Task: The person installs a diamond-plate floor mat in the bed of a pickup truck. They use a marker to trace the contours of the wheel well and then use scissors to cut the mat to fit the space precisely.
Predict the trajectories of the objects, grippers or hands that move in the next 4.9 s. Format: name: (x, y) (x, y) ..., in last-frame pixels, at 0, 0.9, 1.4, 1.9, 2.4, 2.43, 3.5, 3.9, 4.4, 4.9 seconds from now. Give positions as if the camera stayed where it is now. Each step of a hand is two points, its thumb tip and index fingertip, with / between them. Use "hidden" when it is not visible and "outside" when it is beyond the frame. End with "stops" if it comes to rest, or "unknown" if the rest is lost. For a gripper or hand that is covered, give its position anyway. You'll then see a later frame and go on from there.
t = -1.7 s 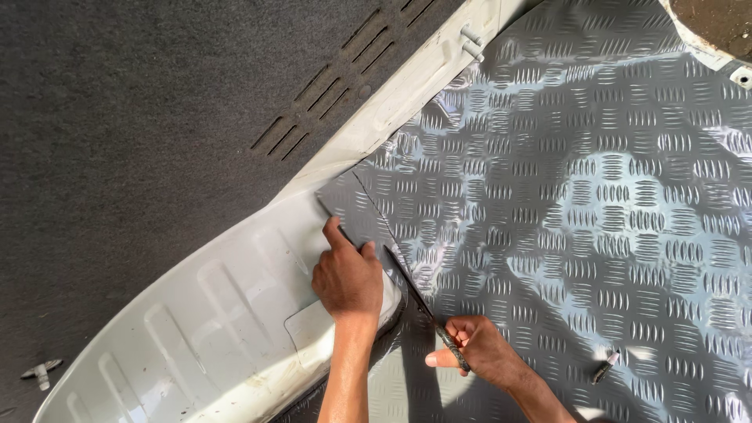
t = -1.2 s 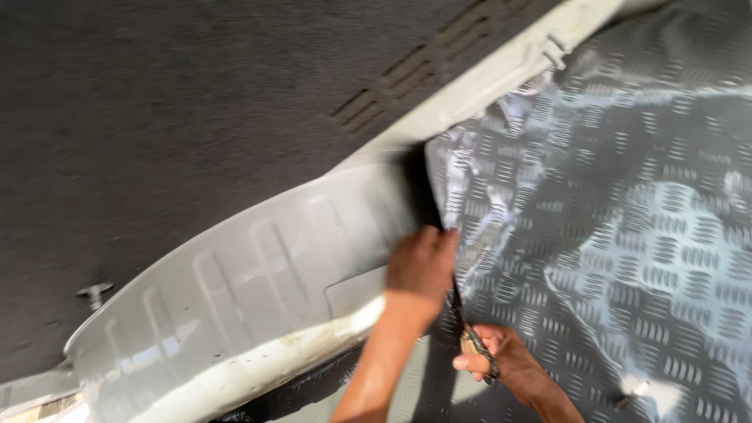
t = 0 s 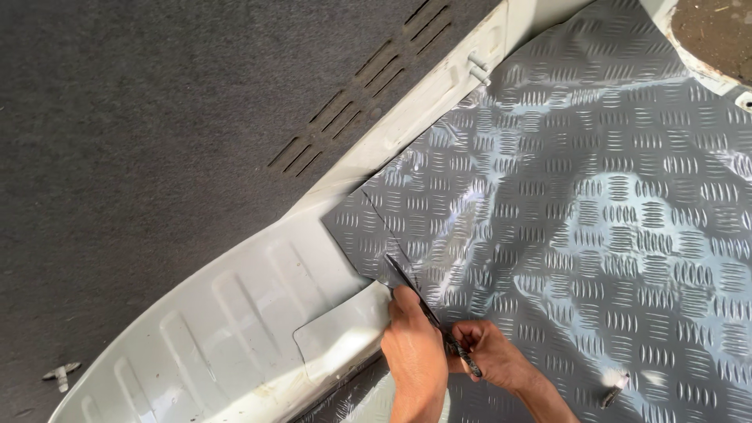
large black-handled scissors: (434, 321) (406, 292) (377, 268) (365, 259) (365, 252) (364, 253) outside outside outside outside
gray diamond-plate floor mat: (570, 250) (576, 242) (572, 238) (571, 236) (571, 233) (571, 233) (570, 245) stops
left hand: (419, 319)/(410, 304) (422, 336)/(418, 321) (400, 343)/(399, 345) (396, 344)/(393, 343) (404, 347)/(399, 356) (404, 347)/(399, 357) (496, 343)/(449, 307) (478, 351)/(440, 318) (457, 367)/(423, 331) (459, 375)/(423, 329)
right hand: (451, 366)/(470, 355) (432, 328)/(448, 316) (425, 298)/(426, 289) (409, 295)/(415, 286) (409, 289)/(414, 280) (409, 289)/(414, 280) (716, 328)/outside (721, 328)/outside (426, 323)/(422, 280) (428, 318)/(424, 275)

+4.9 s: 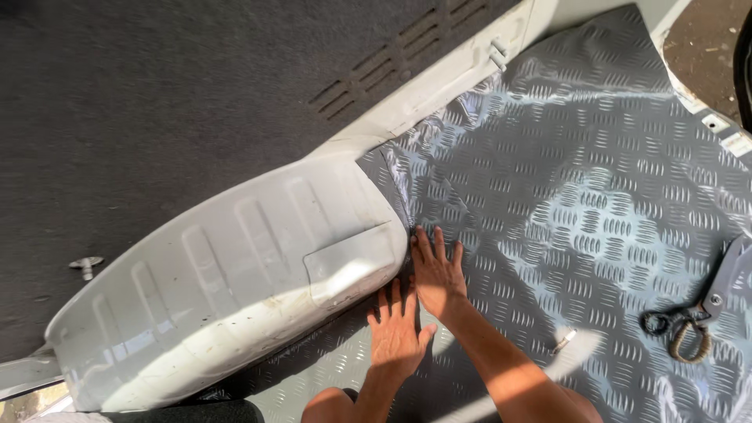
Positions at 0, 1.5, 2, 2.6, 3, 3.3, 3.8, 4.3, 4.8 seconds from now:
left hand: (436, 324)/(410, 282) (410, 324)/(371, 293) (430, 322)/(398, 268) (427, 325)/(396, 273) stops
right hand: (415, 276)/(417, 238) (408, 291)/(419, 231) (407, 288)/(417, 231) (419, 272)/(409, 215) (423, 266)/(406, 209) (414, 259)/(407, 206) (423, 232)/(407, 200) (415, 218)/(402, 182) (414, 201)/(393, 166)

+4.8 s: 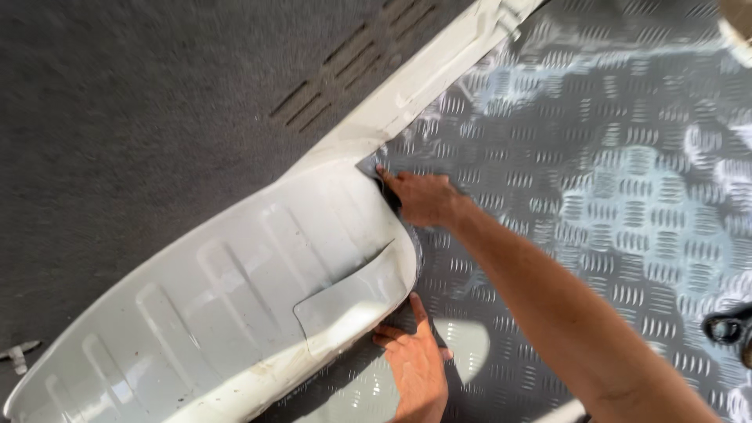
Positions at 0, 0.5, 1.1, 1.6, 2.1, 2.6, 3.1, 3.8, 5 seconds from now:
small black marker: hidden hidden (600, 352) (481, 268) (418, 230) (427, 269) (435, 240) (423, 288) (392, 177)
right hand: (414, 208)/(385, 167) (416, 195)/(381, 161) (616, 359)/(597, 337) (486, 278)/(485, 268) (422, 237)/(422, 235) (429, 276)/(428, 267) (434, 242)/(437, 234) (431, 283)/(430, 281) (390, 171)/(392, 172)

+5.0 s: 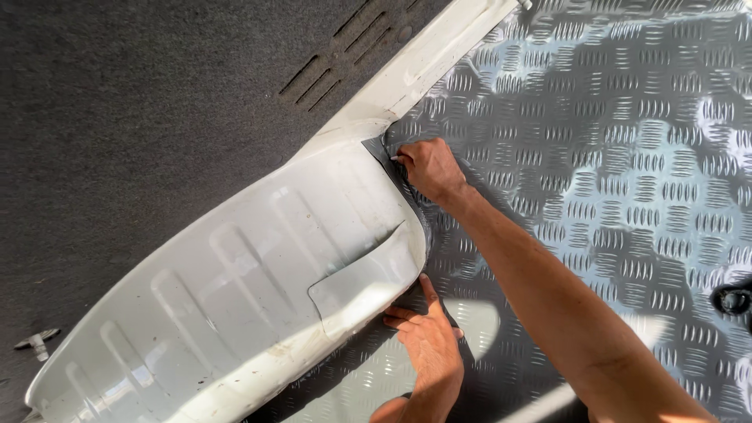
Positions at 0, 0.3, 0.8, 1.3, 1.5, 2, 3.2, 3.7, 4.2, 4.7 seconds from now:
large black-handled scissors: (734, 300) (734, 300) (734, 300) (734, 300) (734, 300) (734, 300) outside outside (473, 325) (421, 337)
gray diamond-plate floor mat: (593, 211) (593, 211) (593, 211) (593, 211) (593, 211) (593, 211) (593, 211) (588, 245) (597, 249) (599, 247)
small black marker: (398, 159) (390, 146) (431, 254) (518, 250) (634, 286) outside hidden hidden hidden hidden
left hand: (461, 331)/(419, 276) (459, 333)/(418, 278) (450, 324)/(413, 272) (447, 324)/(409, 274) (447, 324)/(408, 271) (442, 326)/(400, 270) (387, 183)/(382, 162) (373, 171)/(354, 141) (387, 160)/(360, 135) (406, 184)/(390, 164)
right hand: (397, 152)/(398, 154) (393, 146)/(394, 148) (439, 259)/(440, 262) (520, 261)/(519, 247) (636, 295)/(637, 279) outside (722, 315)/outside (716, 311)/(706, 329) (455, 374)/(462, 366) (405, 389)/(418, 390)

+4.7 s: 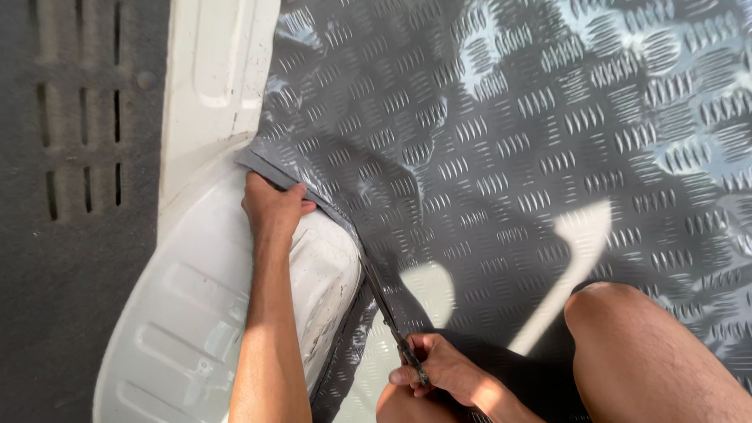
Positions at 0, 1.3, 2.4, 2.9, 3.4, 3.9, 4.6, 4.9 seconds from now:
large black-handled scissors: (389, 318) (390, 312) (398, 308) (402, 304) (399, 305) (393, 306) (421, 306) (439, 293)
gray diamond-plate floor mat: (511, 153) (492, 166) (486, 166) (493, 158) (501, 155) stops
left hand: (301, 186)/(280, 174) (294, 195)/(279, 175) (291, 199)/(274, 184) (318, 204)/(309, 201) (312, 206)/(296, 202) (326, 211)/(311, 203) (331, 204)/(308, 194) (328, 198)/(311, 177)
right hand: (390, 373)/(411, 365) (384, 347)/(406, 349) (394, 345)/(426, 343) (407, 340)/(433, 341) (402, 346)/(428, 342) (392, 348)/(416, 344) (431, 345)/(454, 336) (445, 336)/(471, 323)

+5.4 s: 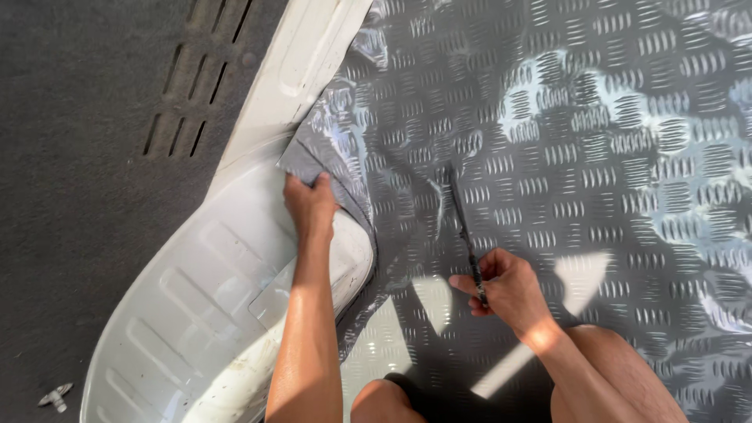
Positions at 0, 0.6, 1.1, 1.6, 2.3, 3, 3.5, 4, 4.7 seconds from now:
large black-handled scissors: (469, 247) (457, 239) (454, 236) (454, 238) (449, 238) (422, 270) (400, 307) (384, 320) (387, 311)
left hand: (326, 174)/(310, 161) (379, 213)/(353, 189) (363, 208)/(353, 200) (381, 233)/(371, 229) (366, 275)/(358, 252) (369, 261)/(363, 248) (366, 247)/(359, 244) (351, 247)/(360, 243) (360, 248)/(369, 246)
right hand: (455, 277)/(478, 279) (443, 276)/(467, 276) (441, 276)/(467, 276) (439, 277)/(466, 274) (435, 281)/(463, 278) (408, 302)/(428, 311) (383, 348)/(401, 351) (376, 371)/(394, 374) (379, 353)/(402, 358)

